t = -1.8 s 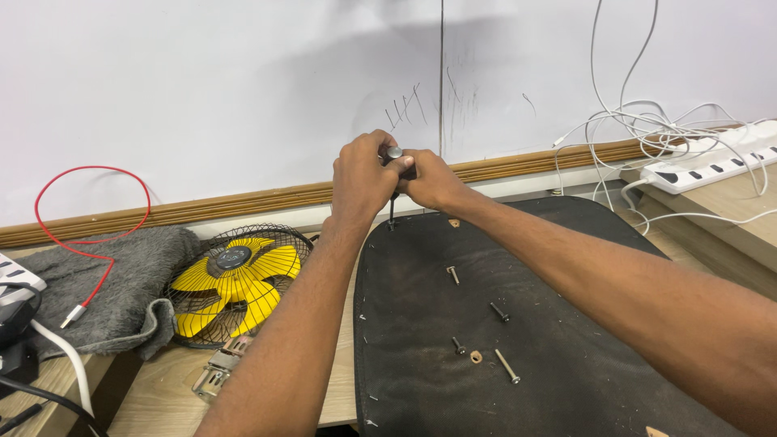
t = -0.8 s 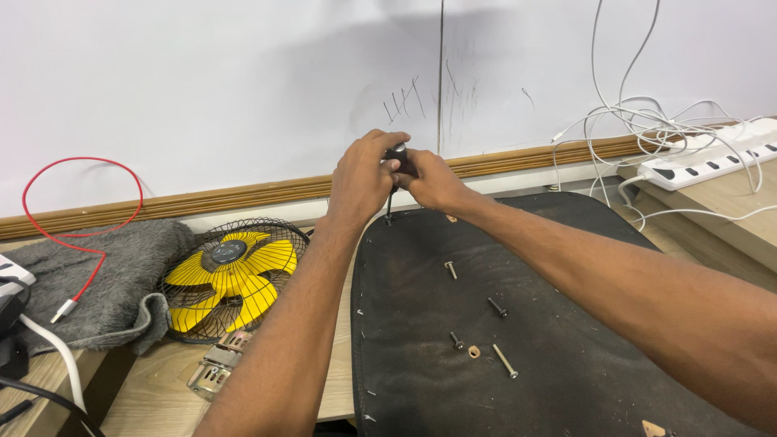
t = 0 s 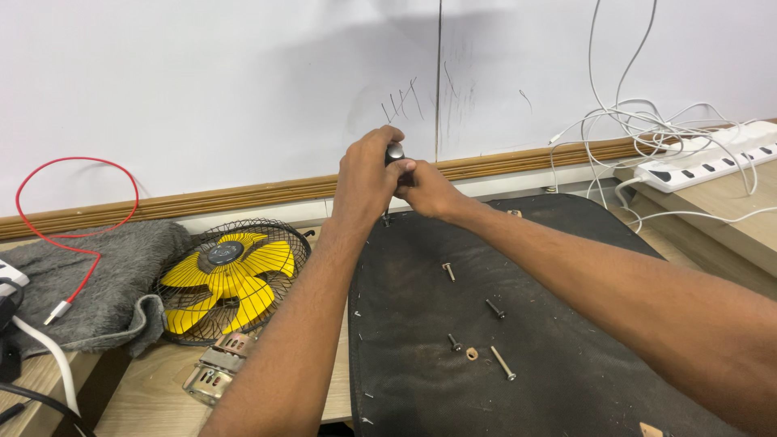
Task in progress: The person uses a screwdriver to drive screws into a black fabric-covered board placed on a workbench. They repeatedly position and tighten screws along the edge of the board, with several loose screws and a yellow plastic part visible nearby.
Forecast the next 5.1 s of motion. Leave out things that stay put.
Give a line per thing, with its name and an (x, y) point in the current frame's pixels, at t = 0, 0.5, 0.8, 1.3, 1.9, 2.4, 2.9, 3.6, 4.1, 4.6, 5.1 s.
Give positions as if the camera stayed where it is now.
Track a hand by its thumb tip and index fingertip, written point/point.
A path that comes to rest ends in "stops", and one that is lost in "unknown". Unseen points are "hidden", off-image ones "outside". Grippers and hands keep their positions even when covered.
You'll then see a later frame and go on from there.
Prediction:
black screwdriver with silver cap: (393, 163) (394, 168) (394, 163) (405, 164) (407, 173) (409, 175) (407, 175) (412, 177) (403, 172) (409, 177) (403, 180)
left hand: (409, 162)/(398, 141) (398, 166)/(405, 147) (406, 160)/(395, 144) (399, 167)/(396, 144) (419, 180)/(411, 162) (428, 185)/(404, 163) (421, 184)/(410, 163) (414, 190)/(419, 162) (412, 180)/(398, 160) (411, 187)/(417, 164) (413, 190)/(415, 170)
right hand: (388, 187)/(388, 184) (393, 182)/(396, 182) (391, 187)/(397, 186) (397, 185)/(397, 181) (403, 191)/(398, 189) (402, 199)/(402, 192) stops

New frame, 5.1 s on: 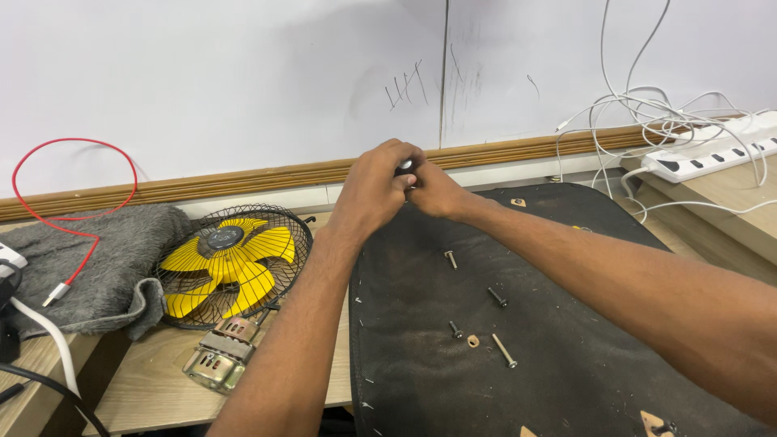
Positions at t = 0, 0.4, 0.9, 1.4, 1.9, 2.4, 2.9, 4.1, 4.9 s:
left hand: (416, 181)/(419, 160) (423, 181)/(403, 160) (422, 180)/(412, 155) (421, 175)/(405, 159) (413, 168)/(410, 147) (410, 159)/(418, 142) (416, 156)/(405, 144) (424, 166)/(397, 150) (426, 173)/(408, 154)
right hand: (401, 187)/(400, 168) (400, 193)/(395, 184) (401, 192)/(394, 185) (405, 189)/(393, 177) (404, 185)/(401, 183) (404, 173)/(408, 174) (401, 182)/(403, 178) (398, 189)/(389, 172) (399, 186)/(395, 183)

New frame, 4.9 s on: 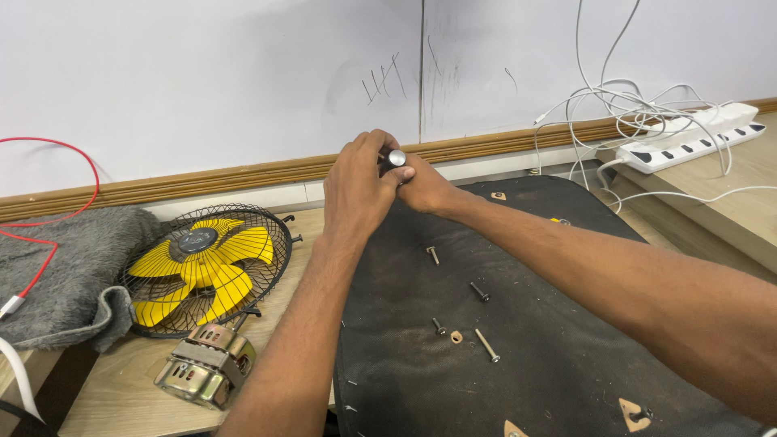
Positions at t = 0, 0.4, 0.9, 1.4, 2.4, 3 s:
black screwdriver with silver cap: (393, 164) (393, 165) (383, 155) (381, 148) (376, 156) (392, 157)
left hand: (412, 169)/(394, 149) (410, 163)/(405, 148) (393, 157)/(386, 138) (383, 148)/(381, 119) (397, 158)/(374, 141) (404, 168)/(386, 150)
right hand: (385, 182)/(380, 179) (388, 185)/(391, 190) (378, 183)/(378, 173) (378, 165)/(377, 158) (377, 176)/(375, 163) (387, 174)/(381, 162)

